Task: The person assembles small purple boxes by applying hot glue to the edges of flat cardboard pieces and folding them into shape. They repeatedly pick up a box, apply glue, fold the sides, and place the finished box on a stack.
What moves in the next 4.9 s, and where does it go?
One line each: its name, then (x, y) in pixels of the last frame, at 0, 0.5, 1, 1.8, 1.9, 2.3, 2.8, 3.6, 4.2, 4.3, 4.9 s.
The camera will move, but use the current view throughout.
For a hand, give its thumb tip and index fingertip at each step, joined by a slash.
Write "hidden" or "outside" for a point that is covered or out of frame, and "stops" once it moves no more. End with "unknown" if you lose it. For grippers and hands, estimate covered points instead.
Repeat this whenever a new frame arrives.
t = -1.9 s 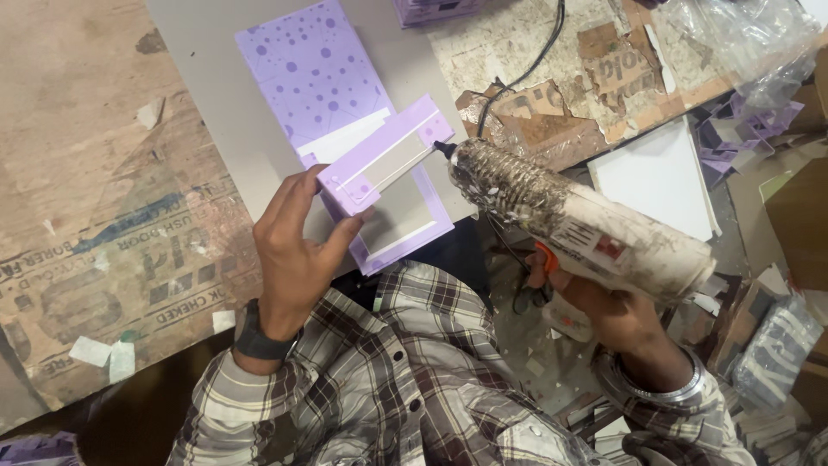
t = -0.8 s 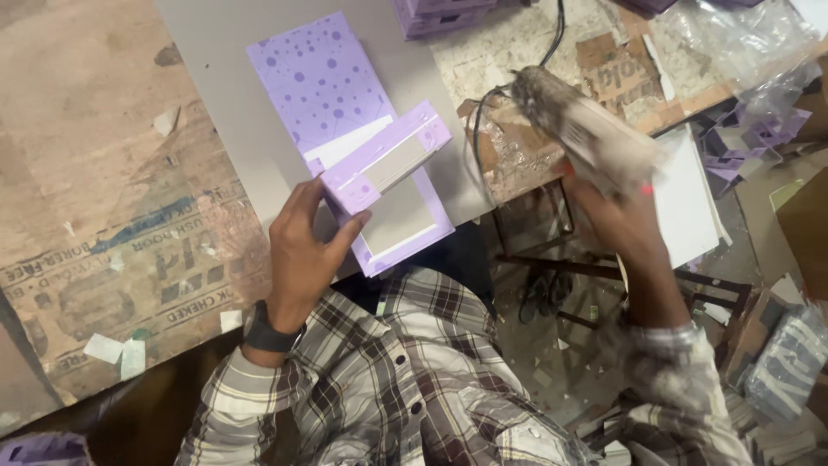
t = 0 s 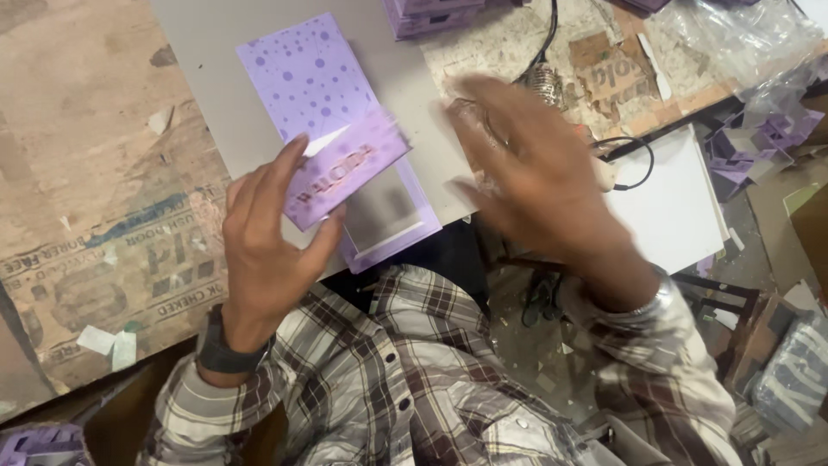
purple notched box tray: (347, 171) (388, 212) (402, 267) (353, 119) (352, 119) (351, 120) (354, 130) (358, 118) (367, 136) (371, 138) (352, 135)
left hand: (334, 214)/(303, 143) (316, 245)/(274, 192) (318, 289)/(337, 308) (319, 180)/(285, 136) (317, 181)/(285, 137) (320, 181)/(287, 140) (318, 186)/(285, 147) (308, 181)/(282, 136) (312, 185)/(290, 145) (315, 186)/(293, 147) (316, 189)/(299, 158)
right hand: (470, 174)/(465, 108) (412, 187)/(419, 154) (468, 239)/(472, 247) (392, 138)/(379, 100) (391, 140)/(378, 102) (397, 136)/(377, 99) (391, 137)/(381, 114) (384, 146)/(378, 120) (385, 153)/(378, 131) (385, 153)/(379, 126) (411, 154)/(398, 105)

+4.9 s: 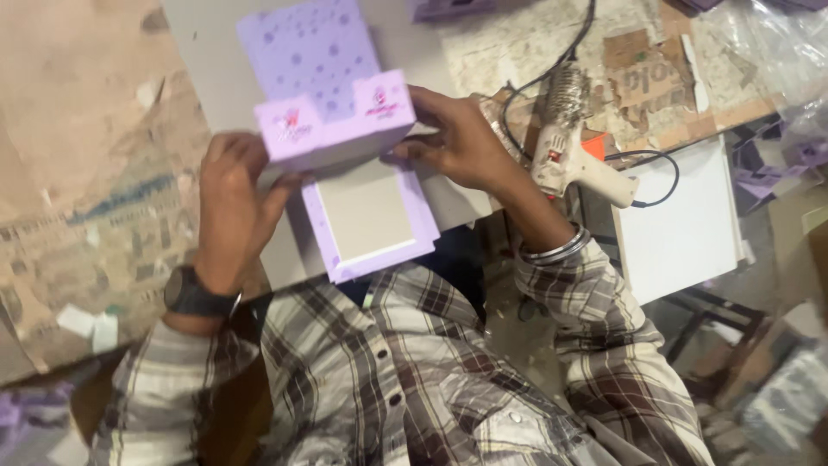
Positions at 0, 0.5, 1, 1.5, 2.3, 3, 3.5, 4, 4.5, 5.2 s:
hot glue gun: (564, 140) (564, 140) (564, 140) (564, 140) (585, 146) (435, 233) (455, 314) (498, 263) (510, 273) (575, 138)
purple notched box tray: (339, 124) (311, 147) (335, 133) (343, 143) (341, 116) (354, 120) (336, 127) (338, 128) (335, 130) (374, 169)
left hand: (300, 180)/(281, 146) (297, 197)/(281, 167) (304, 197)/(270, 143) (305, 189)/(282, 139) (317, 176)/(280, 129) (328, 176)/(283, 131) (316, 168)/(285, 132) (315, 176)/(285, 141) (314, 177)/(285, 141) (321, 188)/(308, 164)
right hand: (403, 147)/(390, 94) (385, 163)/(371, 107) (382, 169)/(371, 112) (389, 154)/(374, 107) (560, 199)/(568, 158) (436, 273)/(433, 269) (460, 339)/(465, 320) (489, 293)/(478, 278) (499, 304)/(503, 302) (556, 167)/(562, 161)

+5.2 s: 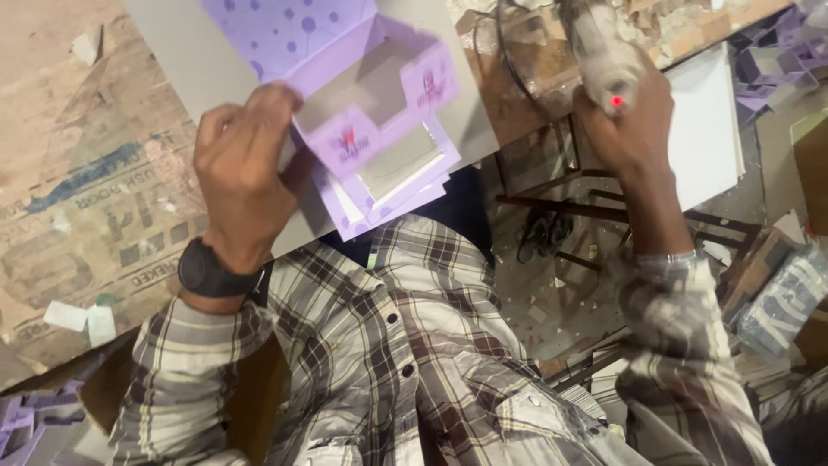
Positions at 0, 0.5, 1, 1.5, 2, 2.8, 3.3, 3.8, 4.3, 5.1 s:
hot glue gun: (602, 52) (565, 42) stops
purple notched box tray: (375, 97) (375, 153) (376, 148) (346, 110) (359, 120) (404, 181) (380, 175) (410, 245) (405, 217) (401, 142)
purple dotted cardboard cover: (343, 71) (344, 87) (344, 66) (324, 92) (331, 91) (375, 82) (338, 88) (392, 159) (372, 130) (391, 118)
left hand: (316, 124)/(300, 92) (301, 189)/(334, 155) (347, 228)/(351, 171) (320, 158)/(312, 92) (324, 158)/(286, 83) (274, 167)/(194, 58) (297, 142)/(317, 120) (333, 177)/(368, 161) (320, 192)/(331, 121) (356, 191)/(337, 115)
right hand: (577, 90)/(584, 82) (445, 147)/(439, 138) (450, 137)/(446, 155) (379, 139)/(356, 64) (385, 144)/(390, 64) (444, 193)/(468, 172) (452, 202)/(513, 98) (461, 252)/(486, 115) (423, 205)/(427, 174) (427, 163)/(423, 97)

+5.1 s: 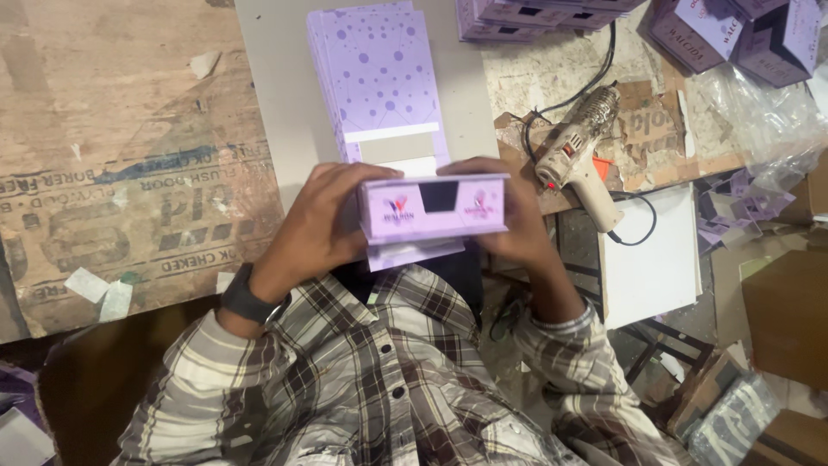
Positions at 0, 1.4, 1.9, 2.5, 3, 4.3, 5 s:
purple notched box tray: (433, 207) (412, 194) (413, 183) (545, 203) outside hidden hidden
purple dotted cardboard cover: (433, 188) (415, 179) (417, 169) (554, 197) outside hidden hidden
purple notched box tray: hidden hidden hidden hidden hidden outside (104, 79)
left hand: (386, 244)/(384, 177) (387, 229)/(384, 150) (399, 221)/(380, 161) (470, 291)/(497, 277) (399, 219)/(417, 194) outside (438, 226)/(507, 106)
right hand: (454, 229)/(460, 174) (455, 222)/(463, 153) (448, 218)/(464, 147) (611, 194)/(601, 172) outside (592, 174)/(639, 134) (560, 197)/(596, 145)

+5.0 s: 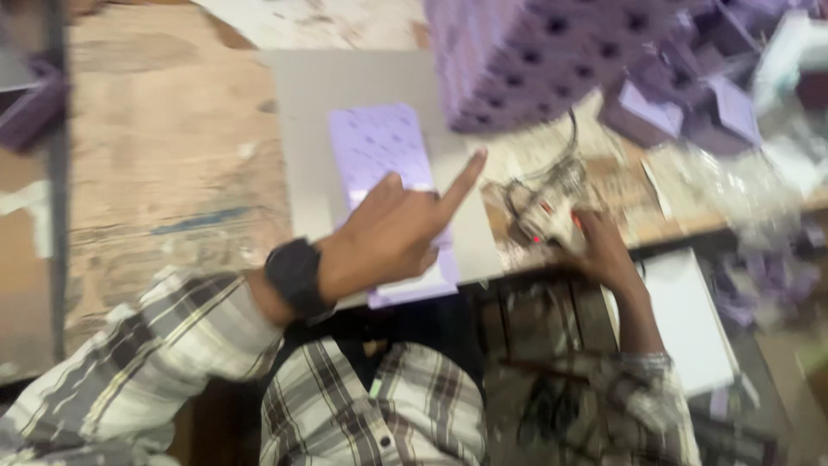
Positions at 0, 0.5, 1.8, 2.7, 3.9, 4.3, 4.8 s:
hot glue gun: (550, 217) (636, 222) (545, 298) (601, 293) (534, 204) stops
purple notched box tray: (213, 141) (410, 211) (407, 222) (408, 229) (393, 189) (394, 192) (390, 201)
left hand: (431, 242)/(471, 146) (392, 241)/(379, 181) (384, 258)/(372, 215) (383, 266)/(373, 228) (352, 234)/(338, 195) (351, 234)/(334, 195) (346, 234)/(334, 204)
right hand: (550, 256)/(574, 212) (605, 264)/(605, 222) (554, 319)/(519, 293) (569, 332)/(557, 292) (409, 211)/(406, 179) (409, 212)/(407, 182) (419, 214)/(416, 186)

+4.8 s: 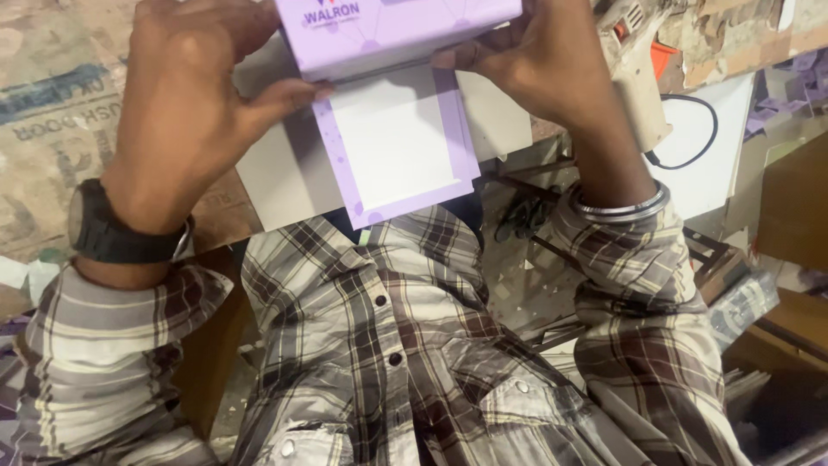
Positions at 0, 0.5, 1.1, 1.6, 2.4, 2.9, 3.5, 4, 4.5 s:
hot glue gun: (630, 32) (630, 32) (630, 32) (630, 32) (630, 32) (630, 32) (634, 35) (682, 113) (457, 161)
purple notched box tray: (399, 28) (410, 38) (422, 37) (423, 32) (331, 58) (382, 47) (410, 12) (404, 15) (398, 11)
left hand: (320, 100)/(288, 32) (328, 102)/(300, 33) (330, 107)/(298, 32) (330, 102)/(293, 14) (311, 96)/(299, 53) (329, 93)/(294, 46) (345, 87)/outside (340, 89)/outside (344, 82)/outside
right hand: (448, 55)/outside (447, 61)/(449, 7) (456, 43)/(441, 9) (449, 43)/outside (451, 72)/outside (460, 58)/(438, 32) (563, 116)/(657, 44) (630, 163)/(632, 124) (456, 211)/(449, 209)

